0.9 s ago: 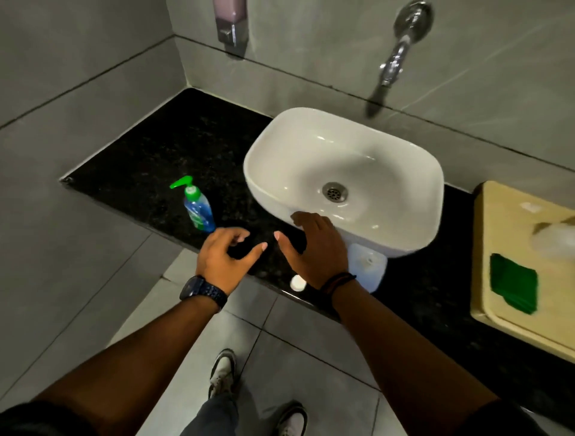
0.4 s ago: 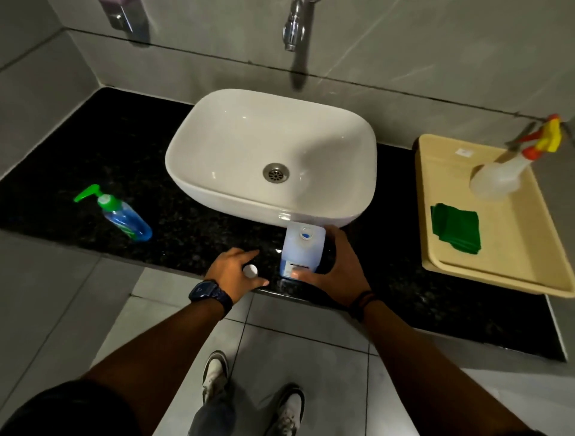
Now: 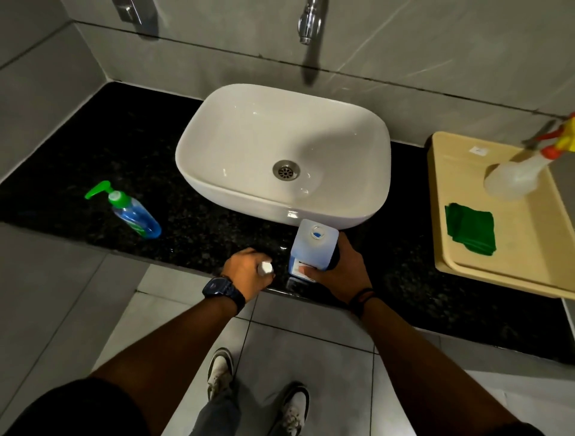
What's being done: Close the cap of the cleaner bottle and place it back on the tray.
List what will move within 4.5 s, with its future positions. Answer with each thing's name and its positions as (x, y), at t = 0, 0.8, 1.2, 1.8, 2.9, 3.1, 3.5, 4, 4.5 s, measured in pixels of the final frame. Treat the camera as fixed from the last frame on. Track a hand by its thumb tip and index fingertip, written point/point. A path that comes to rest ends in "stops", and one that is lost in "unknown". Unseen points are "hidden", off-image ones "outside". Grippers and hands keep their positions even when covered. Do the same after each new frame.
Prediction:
blue cleaner bottle: (312, 252) (348, 118) (350, 97) (363, 90) (409, 29) (425, 13) (491, 86) (484, 138) (477, 137)
small white bottle cap: (265, 268) outside outside outside outside outside (560, 21) (510, 111) (498, 113)
left hand: (272, 272)/(270, 260) (382, 10)/outside outside outside (387, 103)/(398, 24) (405, 83)/(399, 39) (464, 136)/(465, 85) (459, 171)/(455, 134) (447, 179)/(444, 147)
right hand: (302, 269)/(322, 232) (328, 130)/(369, 90) (322, 109)/(368, 63) (334, 102)/(389, 49) (396, 37)/outside (428, 16)/(439, 4) (478, 79)/(519, 65) (472, 137)/(500, 128) (464, 140)/(489, 135)

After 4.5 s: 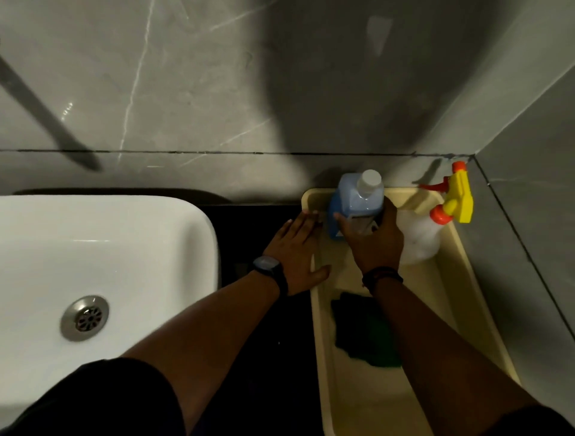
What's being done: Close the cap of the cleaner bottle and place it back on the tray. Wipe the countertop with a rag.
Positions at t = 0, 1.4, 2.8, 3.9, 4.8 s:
green rag: (366, 329) outside hidden outside outside
left hand: (331, 268)/(322, 217) outside outside outside outside
right hand: (339, 216)/(373, 196) outside/(276, 434) outside outside outside

